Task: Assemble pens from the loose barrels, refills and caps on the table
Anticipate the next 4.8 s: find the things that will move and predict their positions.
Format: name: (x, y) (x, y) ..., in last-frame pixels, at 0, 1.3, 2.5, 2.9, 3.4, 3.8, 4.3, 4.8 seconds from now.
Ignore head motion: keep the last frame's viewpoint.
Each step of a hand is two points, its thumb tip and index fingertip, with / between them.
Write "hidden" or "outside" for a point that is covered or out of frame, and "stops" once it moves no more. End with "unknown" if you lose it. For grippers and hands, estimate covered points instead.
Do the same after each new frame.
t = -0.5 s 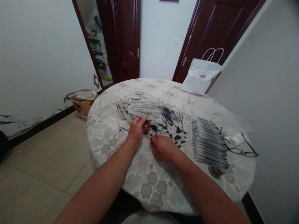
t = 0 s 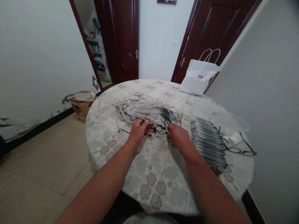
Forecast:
translucent pen barrel: (148, 121) (161, 120) (163, 122) (162, 123) (166, 121) (177, 112) (211, 125) (204, 123)
clear pen cap: (168, 128) (173, 117) (170, 120) (169, 122) (172, 118) (180, 106) hidden hidden
left hand: (150, 120)/(150, 121) (158, 129)/(162, 126) (156, 127)/(160, 127) (155, 127)/(158, 128) (156, 127)/(159, 127) (154, 126)/(154, 126) (145, 120)/(146, 121) (142, 118)/(143, 120)
right hand: (170, 130)/(169, 131) (175, 119)/(174, 114) (173, 120)/(171, 119) (171, 121)/(170, 121) (167, 120)/(166, 119) (173, 119)/(171, 118) (214, 131)/(210, 130) (201, 129)/(198, 127)

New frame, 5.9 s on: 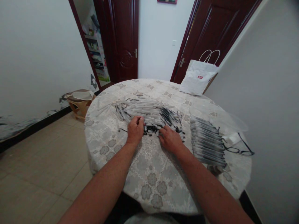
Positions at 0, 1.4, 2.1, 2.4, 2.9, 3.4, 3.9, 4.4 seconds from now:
translucent pen barrel: hidden (116, 124) (115, 126) (120, 130) (124, 140) (124, 137) (132, 115) (134, 117)
thin black pen refill: (123, 130) (123, 130) (123, 130) (123, 130) (123, 130) (136, 139) (158, 125) (160, 124)
left hand: (143, 118)/(144, 120) (111, 116)/(111, 114) (119, 127)/(115, 127) (125, 131)/(123, 131) (127, 138)/(125, 145) (126, 135)/(125, 132) (135, 115)/(132, 116) (138, 116)/(135, 118)
right hand: (160, 136)/(160, 134) (162, 132)/(160, 128) (164, 131)/(163, 128) (162, 133)/(161, 130) (149, 140)/(147, 138) (150, 139)/(149, 141) (167, 125)/(165, 124) (168, 126)/(166, 126)

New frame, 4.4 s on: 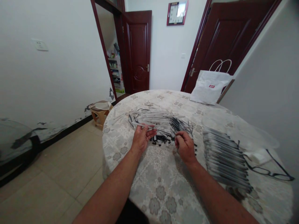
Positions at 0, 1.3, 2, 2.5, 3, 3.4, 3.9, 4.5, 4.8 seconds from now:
translucent pen barrel: (145, 126) (158, 134) (150, 129) (150, 131) (151, 131) (158, 133) stops
left hand: (148, 125)/(145, 127) (162, 137)/(160, 135) (152, 128)/(150, 129) (152, 129)/(150, 129) (154, 130)/(152, 130) (159, 133)/(156, 132) (161, 134)/(158, 133) (162, 136)/(159, 135) (161, 135)/(159, 136)
right hand: (177, 136)/(176, 136) (171, 138)/(167, 137) (180, 139)/(178, 138) (173, 142)/(172, 142) (170, 140)/(170, 140) (169, 138)/(168, 136) (167, 139)/(166, 138) (170, 137)/(168, 142) (169, 139)/(168, 142)

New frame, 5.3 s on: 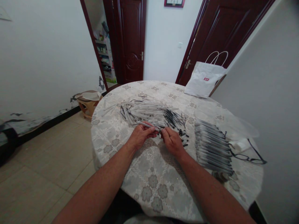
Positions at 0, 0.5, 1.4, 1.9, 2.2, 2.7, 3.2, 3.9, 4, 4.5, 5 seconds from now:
translucent pen barrel: (151, 126) (151, 126) (152, 126) (152, 127) (153, 126) (164, 128) (163, 127) (153, 127) stops
clear pen cap: hidden hidden hidden hidden hidden hidden (144, 128) (140, 120) (142, 121) stops
left hand: (156, 128)/(153, 128) (155, 128)/(152, 128) (155, 129)/(153, 128) (155, 128)/(154, 129) (148, 122)/(148, 126) (146, 130)/(147, 127) (144, 131)/(146, 128) (139, 119)/(138, 120) (141, 119)/(138, 120) (142, 120)/(140, 120) (143, 119)/(141, 119)
right hand: (163, 131)/(162, 136) (163, 131)/(162, 136) (163, 132)/(161, 133) (162, 133)/(161, 135) (162, 133)/(160, 130) (170, 128)/(167, 124) (169, 128)/(167, 125) (162, 133)/(159, 130) (161, 134)/(159, 130) (160, 133)/(158, 134) (159, 131)/(158, 134)

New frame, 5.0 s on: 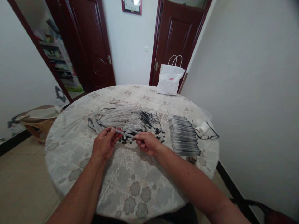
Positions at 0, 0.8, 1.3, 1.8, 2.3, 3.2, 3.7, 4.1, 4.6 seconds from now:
translucent pen barrel: (126, 134) (173, 122) (179, 120) (174, 119) (174, 119) hidden hidden hidden hidden
left hand: (115, 129)/(114, 129) (128, 134)/(128, 137) (126, 135)/(126, 136) (125, 136)/(126, 135) (101, 135)/(102, 130) (104, 137)/(103, 132) (113, 138)/(116, 132) (120, 133)/(121, 131) (112, 130)/(115, 133)
right hand: (134, 137)/(134, 140) (173, 125)/(170, 124) (183, 124)/(180, 124) (148, 134)/(150, 133) (130, 133)/(130, 131) (123, 132)/(127, 130) (130, 132)/(133, 133) (136, 129)/(135, 131) (138, 139)/(135, 134)

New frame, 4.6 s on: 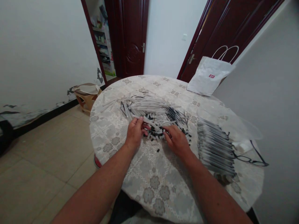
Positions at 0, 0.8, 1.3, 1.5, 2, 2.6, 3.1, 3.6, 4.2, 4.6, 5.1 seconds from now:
translucent pen barrel: (141, 121) (134, 117) (134, 117) (135, 117) (152, 125) (149, 121) (147, 119) (161, 118) stops
small black pen tip: (158, 151) (158, 151) (158, 151) (158, 151) (158, 151) (159, 148) (162, 133) (174, 122) (172, 124) stops
left hand: (143, 118)/(144, 121) (134, 115)/(131, 117) (136, 115)/(134, 117) (138, 115)/(135, 117) (155, 125)/(153, 126) (148, 120)/(147, 122) (149, 120)/(144, 120) (166, 119)/(160, 119) (162, 119)/(157, 118) (163, 120)/(159, 119) (164, 121)/(160, 120)
right hand: (164, 133)/(162, 128) (170, 130)/(168, 129) (172, 130)/(169, 129) (171, 130)/(168, 129) (163, 136)/(163, 140) (160, 151)/(160, 150) (164, 137)/(161, 136) (175, 126)/(173, 124) (172, 127)/(171, 125) stops

